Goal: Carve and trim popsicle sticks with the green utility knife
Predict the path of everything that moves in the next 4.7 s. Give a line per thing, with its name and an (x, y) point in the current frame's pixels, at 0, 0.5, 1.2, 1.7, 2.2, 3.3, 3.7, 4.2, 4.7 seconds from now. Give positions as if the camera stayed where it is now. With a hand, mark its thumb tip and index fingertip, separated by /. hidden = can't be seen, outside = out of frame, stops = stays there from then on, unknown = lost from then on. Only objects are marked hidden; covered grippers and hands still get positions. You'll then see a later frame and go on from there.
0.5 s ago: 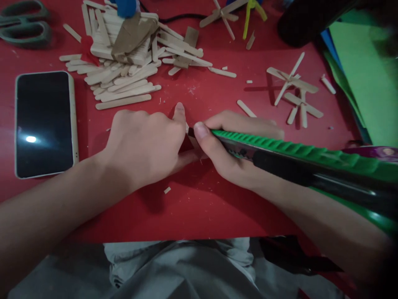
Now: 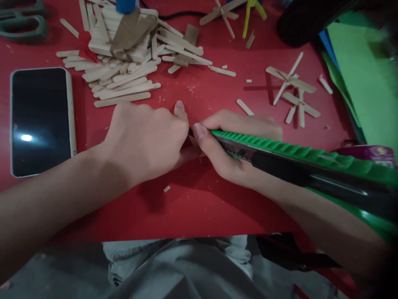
green utility knife: (295, 169) (299, 146) (298, 138) (297, 160) (301, 147) (299, 157) (302, 166) (307, 150) (302, 151)
left hand: (202, 135)/(178, 109) (205, 146)/(180, 110) (200, 151)/(177, 106) (199, 145)/(177, 104) (200, 147)/(177, 106) (197, 145)/(176, 104) (196, 146)/(178, 104) (203, 148)/(178, 104) (201, 149)/(180, 102)
right hand: (196, 130)/(200, 145) (207, 120)/(208, 138) (201, 121)/(202, 134) (198, 126)/(201, 141) (197, 122)/(195, 133) (194, 122)/(199, 139) (195, 128)/(202, 144) (205, 119)/(201, 128) (197, 120)/(198, 134)

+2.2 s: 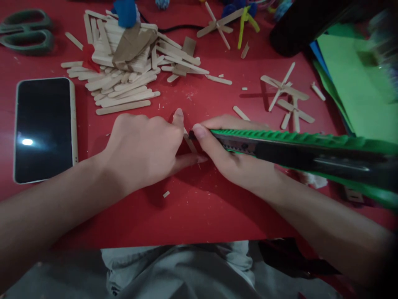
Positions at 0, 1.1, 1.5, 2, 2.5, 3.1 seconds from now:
green utility knife: (295, 154) (294, 165) (296, 173) (301, 158) (296, 159) (299, 170)
right hand: (196, 129)/(194, 139) (193, 130)/(198, 145) (195, 136)/(201, 150) (203, 127)/(200, 136) (196, 128)/(197, 141) (191, 137)/(199, 149)

